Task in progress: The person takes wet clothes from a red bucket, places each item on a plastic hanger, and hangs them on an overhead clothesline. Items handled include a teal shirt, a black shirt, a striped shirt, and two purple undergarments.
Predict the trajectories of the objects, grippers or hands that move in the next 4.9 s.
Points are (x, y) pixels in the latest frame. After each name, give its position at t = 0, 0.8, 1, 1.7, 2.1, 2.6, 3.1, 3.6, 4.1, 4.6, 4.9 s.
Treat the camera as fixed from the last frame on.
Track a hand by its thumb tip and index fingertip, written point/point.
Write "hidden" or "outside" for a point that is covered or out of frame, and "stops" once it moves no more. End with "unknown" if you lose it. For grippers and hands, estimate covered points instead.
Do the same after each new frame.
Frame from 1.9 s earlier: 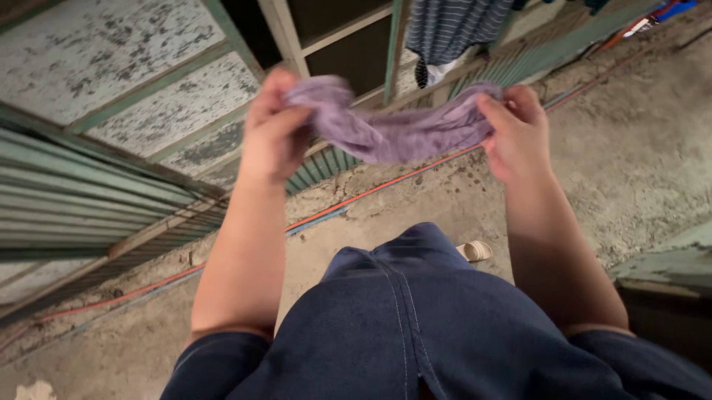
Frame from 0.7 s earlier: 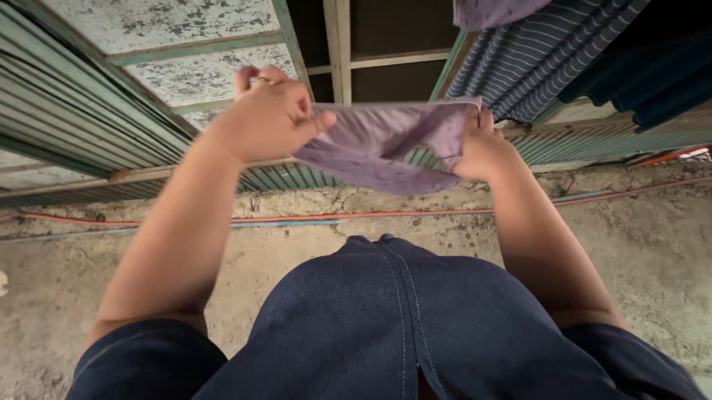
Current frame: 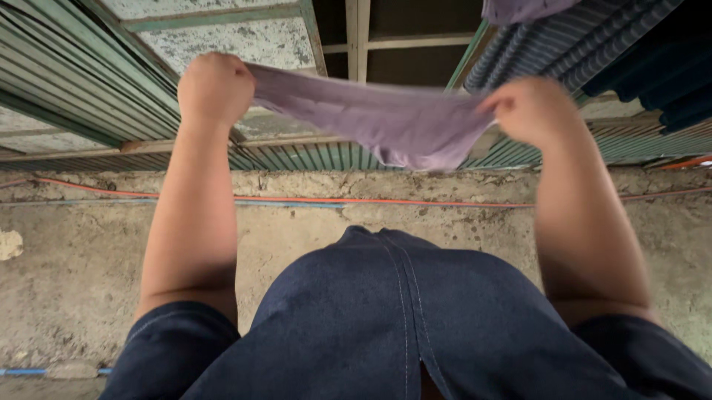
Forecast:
purple patterned underwear: (384, 120) (374, 126) (369, 122) (367, 151) (331, 119) (286, 151) (301, 112) (305, 132) (341, 112) (372, 108) (387, 120)
light blue plastic hanger: hidden hidden hidden outside outside outside outside outside (442, 24) (426, 39) (418, 70)
left hand: (240, 75)/(247, 74) (390, 58)/(384, 74) (381, 45)/(380, 55) (365, 83)/(374, 65) (313, 49)/(310, 46) (284, 67)/(292, 50) (265, 43)/(275, 8) (300, 40)/(314, 13) (326, 17)/outside (297, 34)/(310, 29) (291, 62)/(313, 48)
right hand: (500, 113)/(483, 114) (422, 127)/(419, 123) (415, 112)/(393, 115) (404, 101)/(372, 82) (359, 163)/(355, 129) (347, 40)/(339, 28) outside outside (411, 68)/(413, 54) (466, 82)/(456, 69) (467, 103)/(463, 95)

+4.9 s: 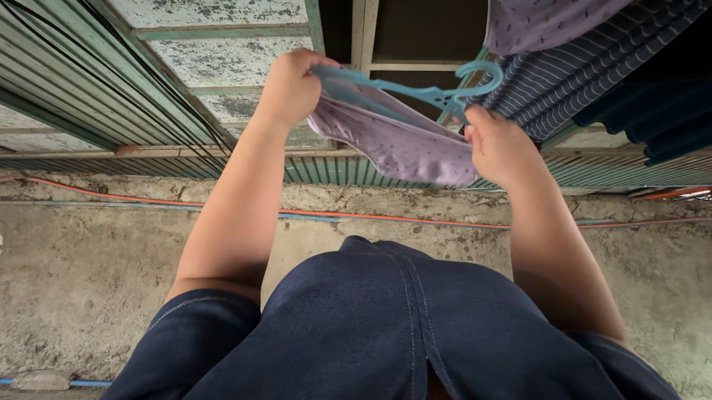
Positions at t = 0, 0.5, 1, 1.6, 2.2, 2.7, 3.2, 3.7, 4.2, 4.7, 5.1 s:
purple patterned underwear: (395, 139) (384, 145) (392, 143) (397, 137) (389, 151) (387, 138) (396, 170) (409, 155) (421, 145) (414, 151) (407, 144)
light blue plastic hanger: (428, 94) (419, 114) (432, 100) (457, 103) (452, 114) (449, 115) (429, 122) (399, 90) (396, 84) (392, 85) (383, 75)
left hand: (306, 79)/(328, 68) (305, 73)/(330, 67) (318, 70)/(325, 49) (333, 78)/(328, 60) (303, 65)/(317, 63) (323, 67)/(328, 65) (352, 100)/(351, 80) (364, 97)/(359, 89) (366, 97)/(360, 89) (363, 95)/(352, 86) (355, 87)/(345, 80)
right hand: (471, 128)/(468, 120) (458, 138)/(452, 131) (464, 135)/(452, 126) (470, 141)/(459, 140) (468, 145)/(463, 142) (465, 144)/(459, 138) (453, 144)/(454, 139) (505, 138)/(503, 127) (521, 119)/(522, 116) (514, 127)/(513, 122) (497, 146)/(503, 134)

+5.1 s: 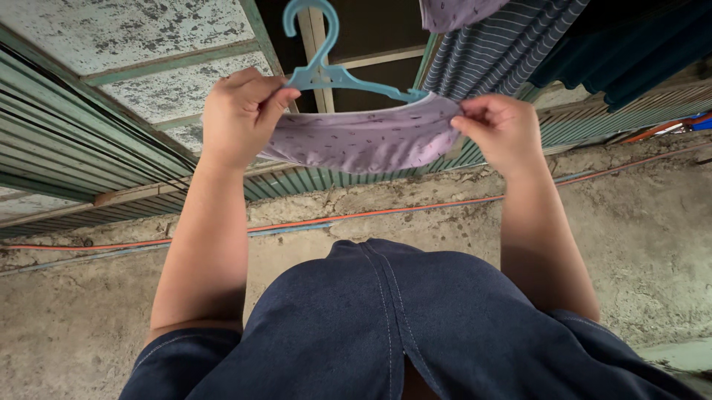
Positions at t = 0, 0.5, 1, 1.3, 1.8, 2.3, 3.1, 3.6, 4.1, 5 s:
purple patterned underwear: (365, 138) (373, 135) outside outside outside outside outside outside outside outside
light blue plastic hanger: (320, 77) (350, 61) outside outside outside outside outside outside outside outside
left hand: (299, 93)/(288, 88) (321, 73)/(310, 58) outside outside outside outside outside unknown
right hand: (454, 122)/(457, 110) (432, 103)/(437, 81) outside outside outside outside unknown

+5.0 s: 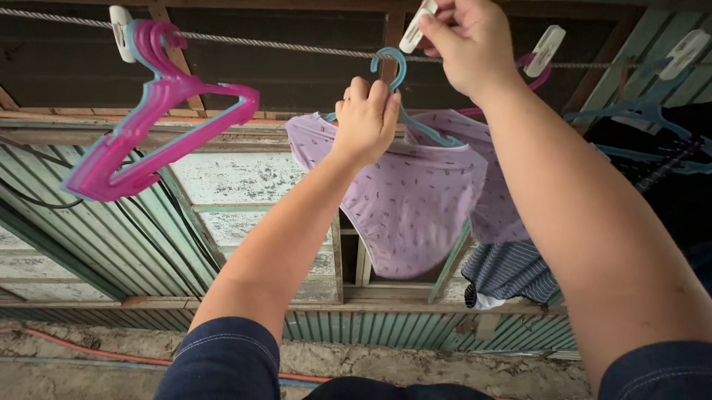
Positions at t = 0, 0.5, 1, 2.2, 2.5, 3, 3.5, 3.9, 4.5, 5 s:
purple patterned underwear: (406, 200) (411, 180) (418, 192) (373, 210) stops
white clothespin: (418, 27) (399, 42) (396, 56) hidden hidden hidden hidden hidden hidden hidden
left hand: (397, 97)/(387, 92) (399, 98)/(390, 93) (400, 105)/(381, 77) outside outside outside outside outside outside outside
right hand: (423, 19)/(425, 13) (403, 26)/(405, 35) (428, 45)/(438, 41) outside outside outside outside outside outside outside

